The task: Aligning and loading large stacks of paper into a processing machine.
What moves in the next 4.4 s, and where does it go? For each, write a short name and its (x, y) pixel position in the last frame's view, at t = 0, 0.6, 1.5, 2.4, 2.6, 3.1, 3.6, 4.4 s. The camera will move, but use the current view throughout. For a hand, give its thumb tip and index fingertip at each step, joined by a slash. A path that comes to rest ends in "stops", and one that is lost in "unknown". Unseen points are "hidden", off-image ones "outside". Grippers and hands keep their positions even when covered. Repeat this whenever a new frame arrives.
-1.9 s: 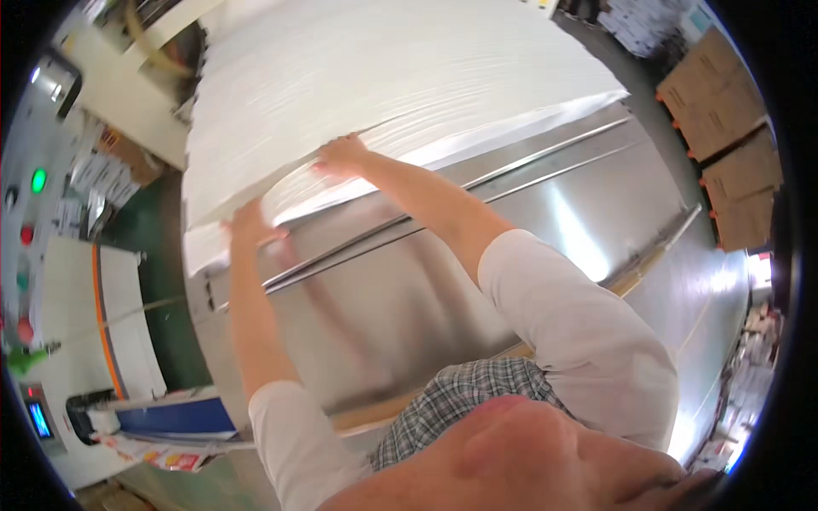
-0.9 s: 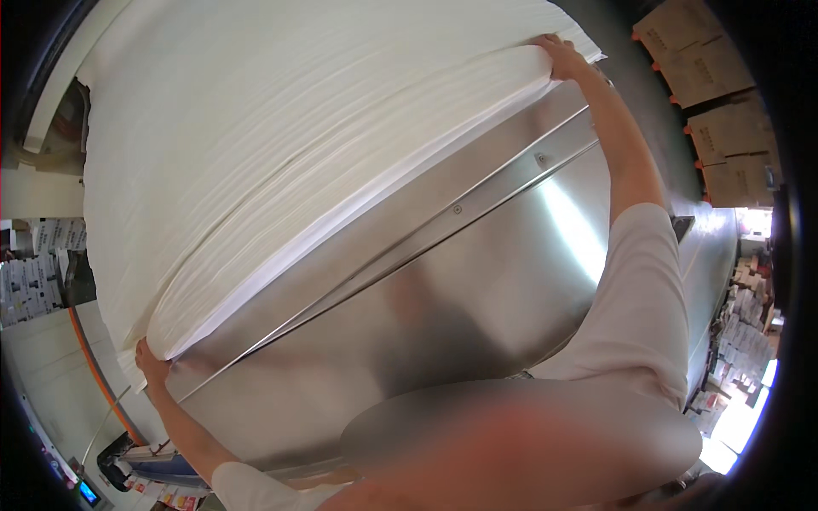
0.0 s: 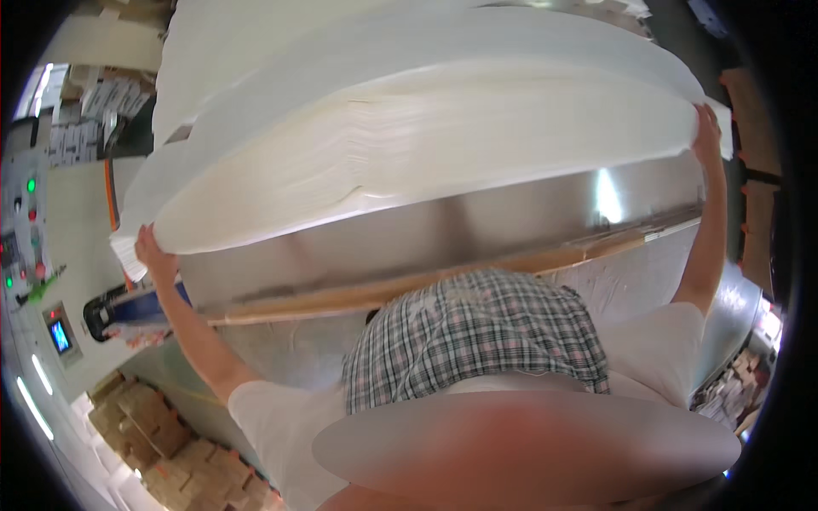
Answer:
long stack of white paper: (409, 147) (433, 241) (381, 186) (372, 160) (378, 158) (392, 155) (455, 151) (533, 140)
left hand: (170, 241)/(151, 224) (214, 301)/(202, 275) (294, 246)/(291, 230) (226, 216)/(213, 215) (192, 205)/(186, 200) (231, 206)/(224, 212) (295, 142)/(289, 151) (273, 201)/(268, 204)
right hand: (696, 127)/(694, 102) (682, 194)/(676, 169) (606, 96)/(604, 85) (394, 178)/(385, 178) (412, 175)/(402, 174) (417, 177)/(404, 172) (461, 158)/(454, 145) (684, 124)/(687, 118)

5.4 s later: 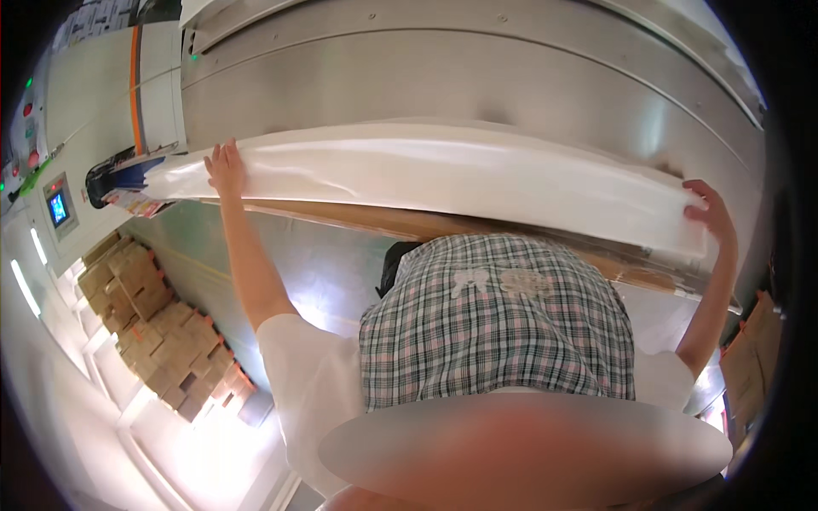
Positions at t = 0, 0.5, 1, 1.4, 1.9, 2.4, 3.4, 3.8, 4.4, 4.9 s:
long stack of white paper: (428, 169) (433, 192) (430, 194) (396, 192) (359, 171) (291, 151) (101, 182) stops
left hand: (234, 144)/(232, 139) (298, 126)/(298, 124) (455, 139)/(446, 140) (459, 148)/(443, 150) (359, 129)/(353, 125) (270, 125)/(271, 127) (188, 33)/(193, 31) (194, 8)/(200, 4) outside (256, 20)/outside
right hand: (690, 212)/(689, 186) (566, 162)/(564, 158) (555, 171)/(565, 179) (575, 178)/(582, 185) (645, 203)/(642, 170) (471, 127)/(482, 122) (386, 57)/(393, 55) (384, 66)/(389, 67) (380, 63)/(383, 64) (250, 2)/outside

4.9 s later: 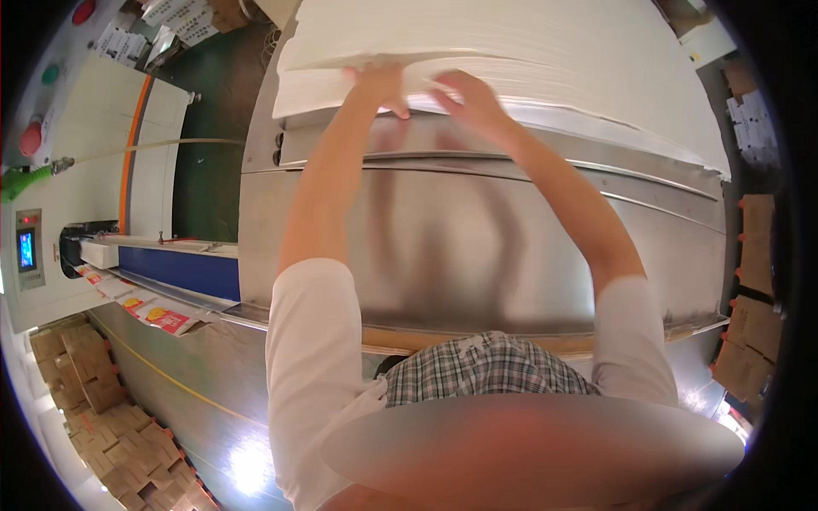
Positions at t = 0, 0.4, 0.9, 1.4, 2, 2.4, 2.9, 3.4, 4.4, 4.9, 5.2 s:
long stack of white paper: (479, 87) (508, 106) (525, 125) (532, 127) (499, 195) (487, 292) (485, 272) (460, 248) (479, 203) (489, 200) (504, 215)
left hand: (401, 115)/(397, 67) (338, 128)/(331, 80) (265, 162)/(262, 119) (249, 148)/(244, 118) (206, 197)/(190, 171) (247, 283)/(238, 259) (237, 249)/(250, 232) (297, 245)/(299, 231) (330, 205)/(316, 194) (379, 191)/(370, 189) (289, 205)/(277, 208)
right hand: (439, 95)/(441, 82) (556, 90)/(564, 82) (674, 172)/(663, 135) (689, 173)/(693, 146) (709, 230)/(717, 212) (673, 289)/(677, 271) (690, 272)/(677, 249) (686, 226)/(685, 213) (485, 234)/(481, 230) (496, 234)/(490, 229) (488, 238)/(482, 231)

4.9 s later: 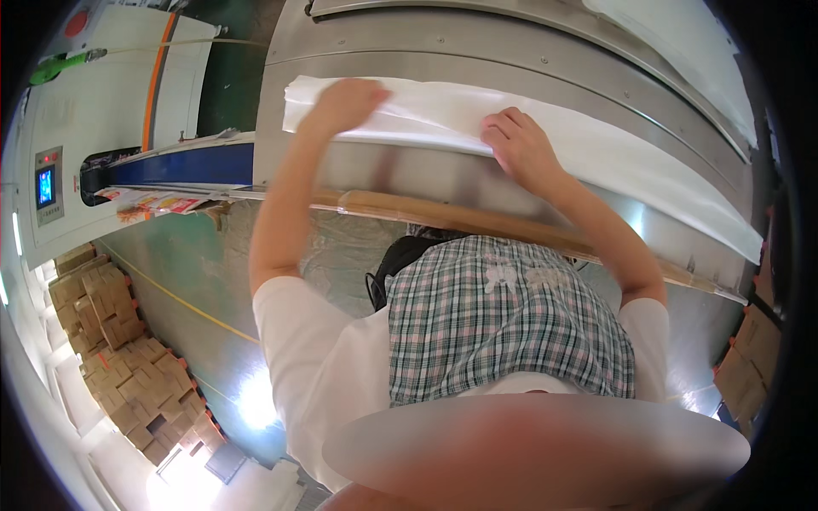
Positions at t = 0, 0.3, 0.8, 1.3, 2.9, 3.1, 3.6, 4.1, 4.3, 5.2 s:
long stack of white paper: (498, 119) (506, 132) (561, 172) (591, 170) (440, 205) (390, 217) (305, 212) (213, 211) (96, 184) (96, 184)
left hand: (375, 98)/(368, 98) (283, 113)/(272, 117) (362, 116)/(356, 126) (335, 119)/(327, 124) (384, 163)/(363, 144) (444, 178)/(418, 153) (515, 193)/(497, 167) (445, 164)/(432, 155) (420, 67)/(415, 67) outside
right hand: (500, 148)/(492, 141) (490, 152)/(483, 143) (629, 185)/(632, 172) (706, 216)/(708, 209) (665, 221)/(653, 195) (600, 215)/(587, 194) (529, 165)/(521, 156) (642, 139)/(641, 135) (658, 158)/(659, 154) (670, 184)/(670, 182)

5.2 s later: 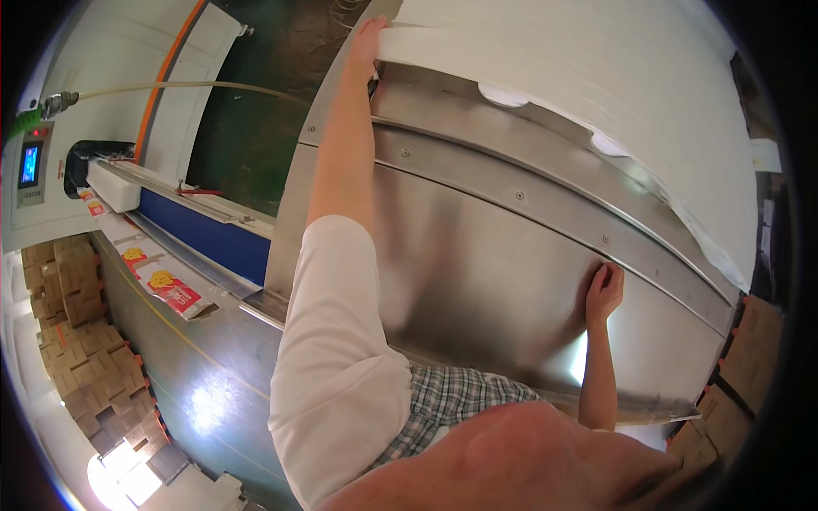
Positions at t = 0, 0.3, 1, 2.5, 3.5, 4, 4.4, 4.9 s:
long stack of white paper: (562, 89) (565, 94) (586, 123) (629, 183) (540, 336) (539, 319) (515, 298) (540, 244)
left hand: (380, 19)/(387, 27) (399, 27)/(395, 35) (495, 124)/(503, 69) (321, 78)/(319, 42) (274, 272)/(269, 241) (272, 247)/(287, 211) (338, 211)/(357, 201) (555, 320)/(564, 302)
right hand: (606, 267)/(607, 265) (605, 265)/(606, 264) (555, 113)/(558, 95) (734, 272)/(746, 248) (679, 378)/(689, 363) (696, 362)/(697, 336) (703, 351)/(702, 334) (634, 301)/(637, 284)

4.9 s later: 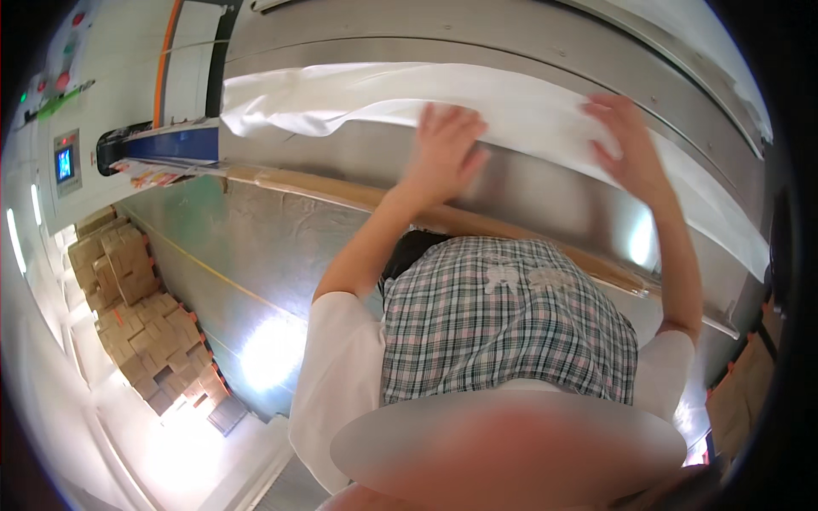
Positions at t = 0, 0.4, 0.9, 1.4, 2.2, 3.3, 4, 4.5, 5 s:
long stack of white paper: (492, 105) (495, 95) (511, 91) (578, 120) (625, 160) (588, 222) (547, 213) (486, 165) (398, 123)
left hand: (481, 158)/(486, 134) (351, 96)/(338, 82) (294, 65)/(278, 58) (419, 44)/(408, 52) (451, 98)/(436, 92) (598, 217)/(594, 178) (593, 177)/(565, 177) (611, 193)/(603, 160) (579, 141)/(566, 123)
right hand: (609, 145)/(596, 112) (502, 101)/(490, 89) (534, 110)/(520, 97) (540, 118)/(533, 107) (747, 239)/(747, 231) (656, 215)/(655, 216) (696, 240)/(689, 239) (673, 227)/(663, 198) (625, 169)/(613, 150)

